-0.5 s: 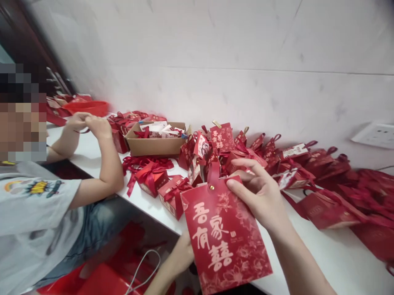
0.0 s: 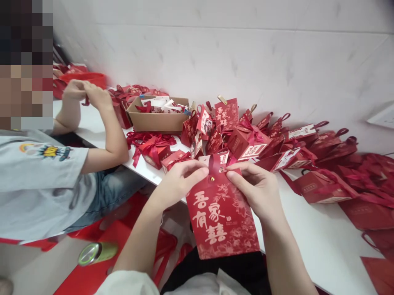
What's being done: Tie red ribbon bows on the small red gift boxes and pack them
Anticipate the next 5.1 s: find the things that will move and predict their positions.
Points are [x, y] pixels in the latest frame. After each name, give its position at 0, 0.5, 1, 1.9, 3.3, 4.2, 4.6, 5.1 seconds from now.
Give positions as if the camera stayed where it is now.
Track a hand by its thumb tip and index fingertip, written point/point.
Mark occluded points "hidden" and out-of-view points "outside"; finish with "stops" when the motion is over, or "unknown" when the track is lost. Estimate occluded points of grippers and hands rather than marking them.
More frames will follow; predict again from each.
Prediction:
red floral triangular gift box with ribbon loop: [222, 215] [210, 223] [212, 206] [218, 241] [225, 226] stops
left hand: [205, 169]/[208, 171] [210, 164]/[204, 175] [206, 164]/[202, 174] [213, 163]/[217, 178] [224, 173]/[227, 181] stops
right hand: [228, 173]/[227, 172] [220, 178]/[218, 178] [223, 192]/[219, 179] [226, 200]/[224, 197] [241, 187]/[230, 189] [243, 188]/[234, 189] [239, 188]/[231, 189] [235, 189]/[234, 183]

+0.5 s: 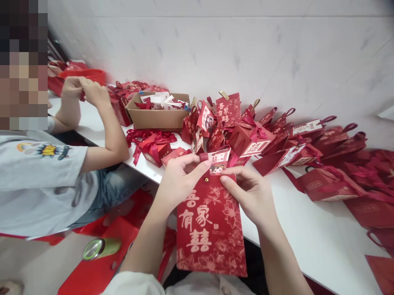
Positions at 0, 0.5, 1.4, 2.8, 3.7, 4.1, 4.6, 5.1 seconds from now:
red floral triangular gift box with ribbon loop: [211, 223] [213, 205] [219, 243] [226, 226] [230, 229] stops
left hand: [210, 163]/[204, 174] [207, 162]/[202, 173] [213, 162]/[218, 177] [226, 171]/[229, 180] [226, 170]/[228, 177] [225, 171]/[227, 179] [226, 172]/[228, 179] [226, 175]/[229, 184]
right hand: [222, 177]/[219, 176] [225, 191]/[221, 178] [227, 200]/[225, 197] [244, 187]/[232, 188] [245, 188]/[236, 189] [241, 188]/[233, 188] [237, 188]/[236, 182] [232, 183]/[234, 190]

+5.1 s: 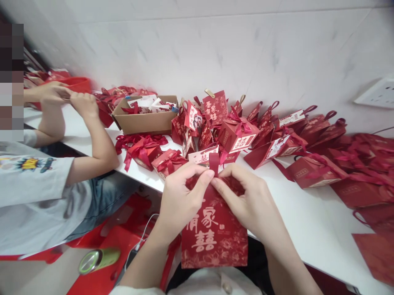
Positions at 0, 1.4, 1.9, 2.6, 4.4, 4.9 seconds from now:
red floral triangular gift box with ribbon loop: [214, 223] [223, 222] [220, 222] [243, 209] [270, 189] [286, 190]
left hand: [209, 172]/[213, 181] [219, 175]/[219, 180] [214, 171]/[216, 176] [235, 163]/[236, 169] [273, 190]/[266, 183] [292, 193]/[284, 185]
right hand: [216, 180]/[218, 186] [227, 182]/[223, 186] [216, 182]/[214, 189] [236, 174]/[237, 183] unknown

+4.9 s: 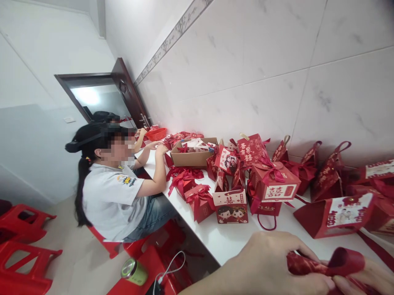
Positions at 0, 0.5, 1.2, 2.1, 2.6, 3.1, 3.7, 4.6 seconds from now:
red floral triangular gift box with ribbon loop: [326, 279] outside [295, 291] [376, 276] [383, 249] [393, 253] [389, 249] [390, 250]
left hand: [331, 287]/[326, 270] [315, 269]/[315, 265] [278, 232]/[281, 235] [366, 209]/[357, 214] [374, 193]/[371, 206] [381, 198]/[384, 206] [377, 195]/[381, 205] [375, 195]/[382, 203]

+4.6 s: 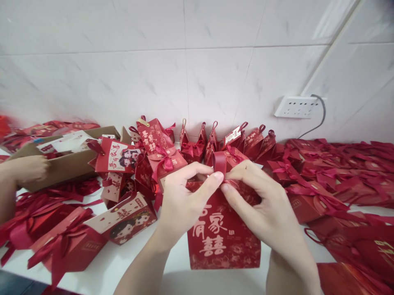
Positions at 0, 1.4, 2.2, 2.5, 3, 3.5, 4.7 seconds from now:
red floral triangular gift box with ribbon loop: [223, 225] [226, 231] [218, 229] [217, 276] outside hidden outside
left hand: [216, 174]/[220, 180] [219, 177]/[221, 185] [213, 171]/[218, 177] [230, 208]/[236, 209] outside/[125, 254] outside [114, 284]/[116, 285]
right hand: [227, 184]/[223, 188] [227, 185]/[228, 193] [221, 184]/[221, 189] [232, 215]/[238, 220] [130, 285]/outside outside [115, 276]/[118, 290]

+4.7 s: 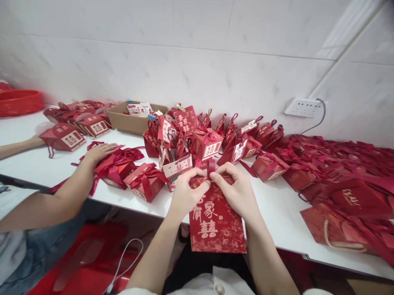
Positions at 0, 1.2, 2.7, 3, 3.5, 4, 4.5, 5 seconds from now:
red floral triangular gift box with ribbon loop: [216, 216] [216, 206] [236, 182] [230, 174] [232, 176] [226, 186] [211, 193] [187, 182]
red and white gift box with cartoon couple: [178, 171] [178, 171] [178, 171] [178, 171] [178, 171] [180, 173] [177, 162] [174, 157]
left hand: [207, 180]/[208, 181] [211, 173]/[207, 175] [231, 197]/[224, 177] [209, 170]/[206, 167] [208, 171]/[213, 171] [190, 197]/[192, 191] [183, 186]/[186, 179] [187, 207]/[177, 190]
right hand: [212, 173]/[214, 179] [217, 177]/[218, 178] [245, 164]/[235, 164] [263, 161]/[242, 161] [259, 163]/[240, 168] [234, 192]/[234, 190] [220, 196]/[218, 188] [197, 187]/[194, 171]

